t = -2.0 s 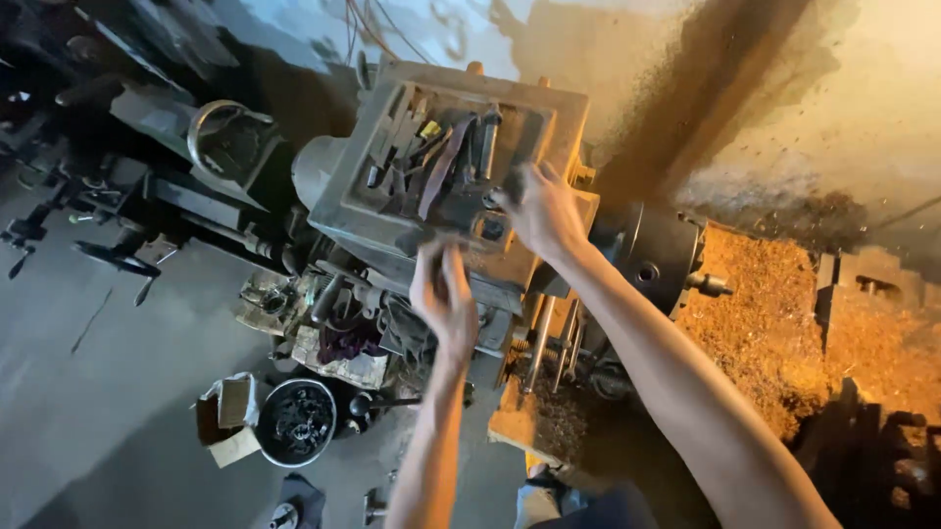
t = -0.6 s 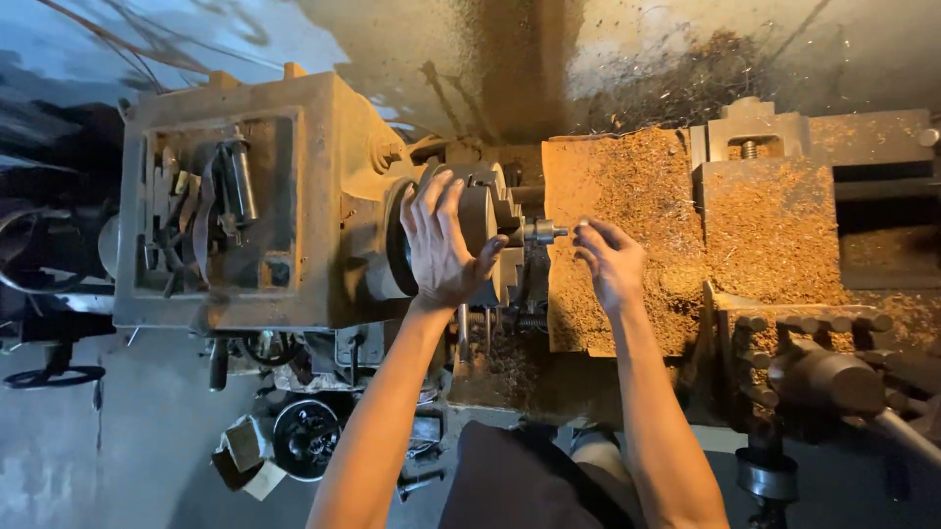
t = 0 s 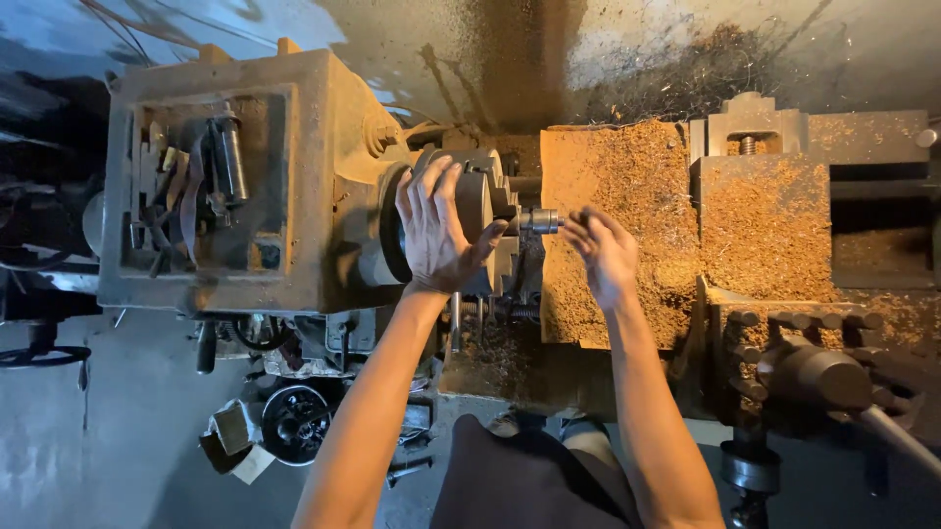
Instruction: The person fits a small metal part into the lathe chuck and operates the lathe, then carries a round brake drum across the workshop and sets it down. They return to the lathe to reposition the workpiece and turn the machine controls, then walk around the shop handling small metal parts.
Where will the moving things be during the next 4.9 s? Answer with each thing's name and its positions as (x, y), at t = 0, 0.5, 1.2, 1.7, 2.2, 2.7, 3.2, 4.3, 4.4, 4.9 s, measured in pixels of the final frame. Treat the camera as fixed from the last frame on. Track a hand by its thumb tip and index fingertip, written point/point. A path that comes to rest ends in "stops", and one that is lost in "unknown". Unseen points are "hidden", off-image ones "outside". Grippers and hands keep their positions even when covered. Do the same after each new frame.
long-handled chuck key: hidden hidden hidden hidden hidden hidden hidden (464, 342) (468, 319) (434, 429)
left hand: (505, 221)/(452, 163) (503, 221)/(451, 164) (506, 223)/(452, 163) (508, 223)/(454, 166) (506, 224)/(455, 168) (505, 223)/(455, 167) (504, 221)/(456, 166) (487, 302)/(490, 323) (477, 317)/(479, 333) (403, 410)/(392, 387)
right hand: (588, 217)/(577, 211) (583, 222)/(591, 204) (563, 229)/(565, 209) (569, 221)/(565, 218) (571, 209)/(569, 204) (569, 217)/(570, 201) (576, 205)/(573, 210) (547, 380)/(540, 386) (540, 383)/(538, 389) (523, 373)/(522, 374)

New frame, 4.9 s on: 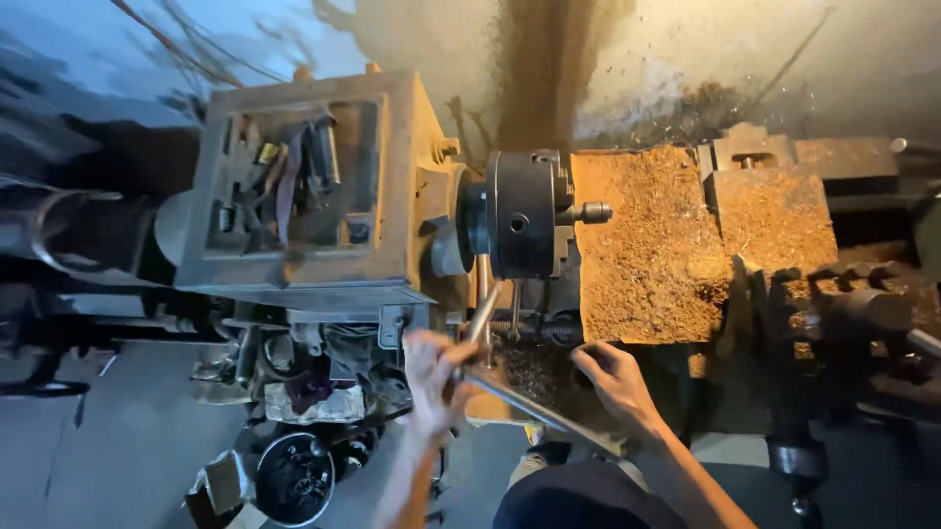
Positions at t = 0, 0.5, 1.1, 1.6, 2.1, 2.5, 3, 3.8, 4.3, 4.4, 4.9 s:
long-handled chuck key: (507, 394) (539, 305) (584, 146) (582, 152) (570, 144) (556, 147) (548, 128) (518, 138) (567, 115) (581, 117) (545, 134)
steel extension pipe: (484, 294) (484, 294) (482, 313) (565, 437) outside (800, 189) (730, 133) (652, 53) (810, 31) (829, 107) (538, 371)
left hand: (480, 372)/(471, 347) (533, 235)/(518, 228) (527, 162)/(507, 86) (526, 171)/(513, 116) (524, 151)/(499, 109) (522, 154)/(493, 111) (514, 96)/(490, 121) (489, 114)/(458, 158) (533, 164)/(474, 144) (517, 154)/(483, 128) (498, 149)/(483, 133)
right hand: (576, 356)/(573, 359) (612, 358)/(606, 362) (483, 359)/(487, 358) (636, 482)/(634, 473) outside outside (872, 124)/(907, 118) outside (837, 189)/(854, 180) (824, 319)/(838, 308) (557, 413)/(569, 415)

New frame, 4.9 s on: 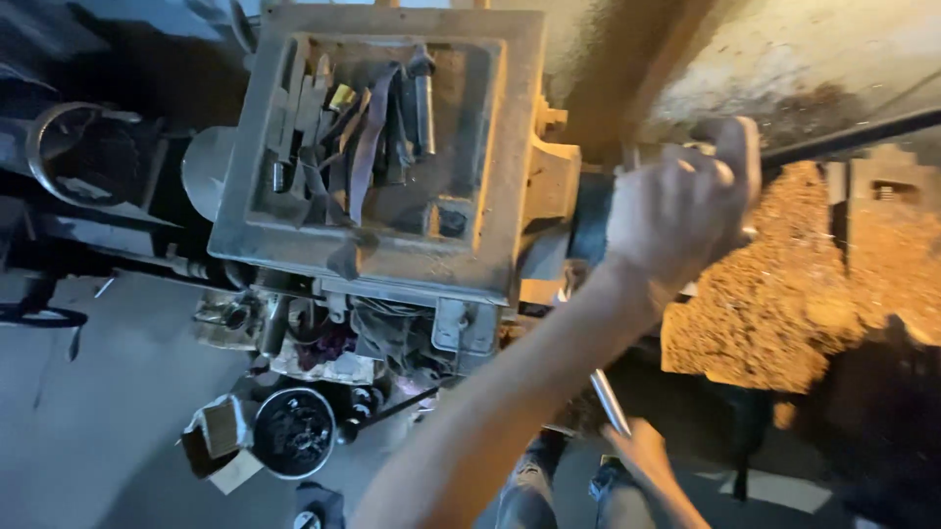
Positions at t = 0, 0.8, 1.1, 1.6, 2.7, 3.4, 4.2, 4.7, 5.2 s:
short steel shaft workpiece: (734, 233) (734, 233) (734, 233) (734, 233) (629, 326) hidden hidden hidden hidden
long-handled chuck key: (823, 145) (841, 142) (790, 146) (742, 85) (533, 333) (539, 320) (538, 322) (587, 328) (587, 328)
steel extension pipe: (600, 385) hidden hidden hidden (532, 315) stops
T-handle tool post wrench: hidden hidden hidden hidden hidden hidden hidden (625, 345) (939, 494)
left hand: (725, 153)/(702, 124) (698, 163)/(690, 148) (681, 178)/(662, 147) (710, 171)/(655, 168) (539, 362)/(529, 357) (551, 364)/(546, 347) (537, 359)/(539, 351) (540, 406)/(539, 390) (692, 397)/(699, 381)
right hand: (611, 431)/(621, 434) (601, 369)/(596, 367) (785, 164)/(780, 156) (779, 221)/(773, 213) (630, 327)/(642, 323) (580, 277)/(581, 269) (580, 323)/(586, 326) (596, 365)/(612, 369) (936, 498)/(926, 485)

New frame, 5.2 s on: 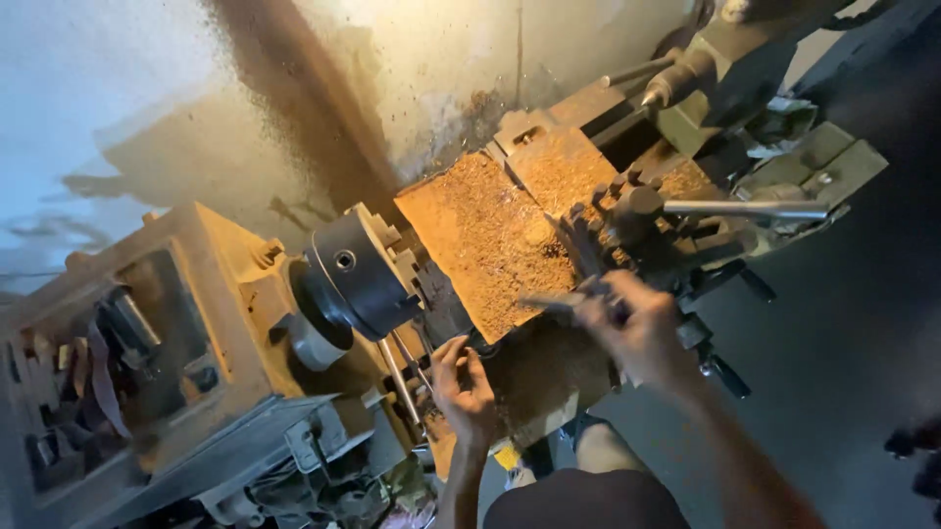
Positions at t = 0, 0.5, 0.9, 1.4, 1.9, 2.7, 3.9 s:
T-handle tool post wrench: (576, 301) (603, 156) (576, 166) (575, 169) (595, 150) (602, 170) (631, 176)
left hand: (469, 352)/(462, 338) (493, 262)/(492, 232) (575, 166)/(550, 146) (572, 193)/(558, 192) (555, 294)/(550, 292) (582, 180)/(576, 153) (551, 241)/(556, 233)
right hand: (582, 303)/(583, 299) (599, 174)/(603, 161) (570, 164)/(589, 160) (569, 172)/(587, 161) (582, 163)/(610, 69) (593, 192)/(615, 187) (661, 175)/(699, 110)

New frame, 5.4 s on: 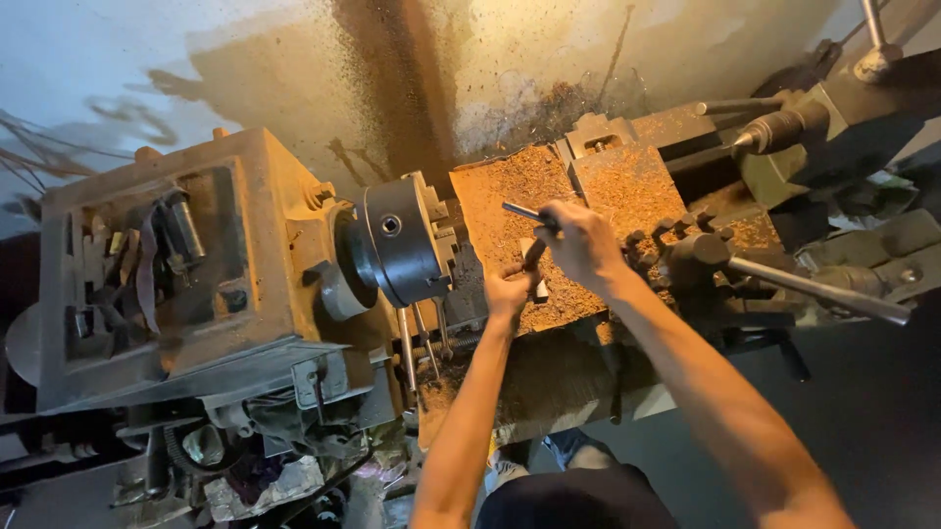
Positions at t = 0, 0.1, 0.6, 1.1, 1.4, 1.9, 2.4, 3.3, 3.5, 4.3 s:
T-handle tool post wrench: (544, 220) (547, 217) (632, 193) (666, 199) (671, 207) (679, 219) (679, 219) (679, 219) (679, 219) hidden
lathe cutting tool: (535, 276) (530, 278) (539, 267) (562, 249) (452, 269) hidden hidden hidden hidden hidden
left hand: (538, 272)/(533, 267) (535, 276)/(529, 274) (536, 272)/(544, 266) (576, 264)/(576, 267) (458, 293)/(457, 279) (233, 213)/(214, 216) (358, 185)/(339, 156) unknown
right hand: (543, 223)/(549, 216) (541, 221)/(547, 217) (612, 197)/(626, 176) (656, 209)/(671, 186) (581, 242)/(608, 216) (477, 379)/(474, 348) (566, 359)/(567, 343) (759, 297)/(768, 295) (775, 277)/(787, 278) outside

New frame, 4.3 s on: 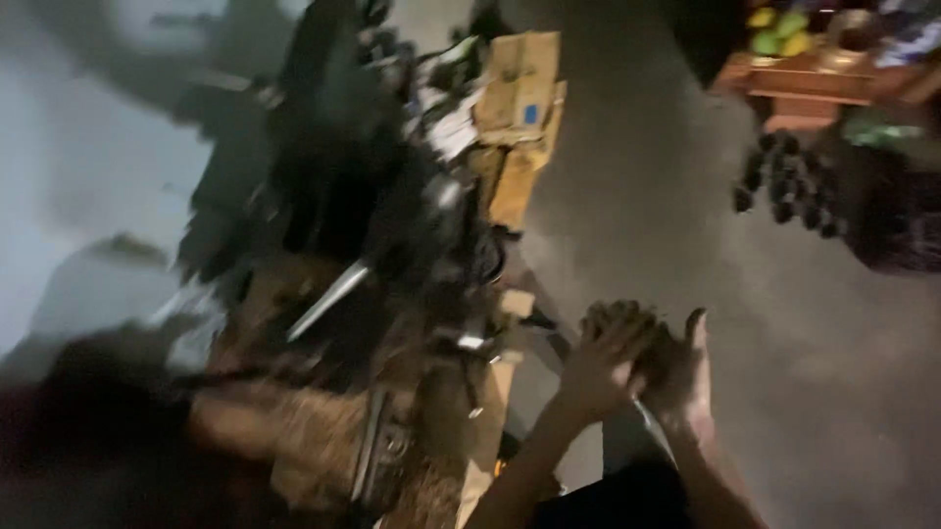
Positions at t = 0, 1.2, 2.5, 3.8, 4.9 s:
left hand: (652, 365)/(649, 324) outside outside outside outside
right hand: (706, 336)/(654, 299) outside outside (765, 37)/(779, 40) (646, 381)/(642, 366)

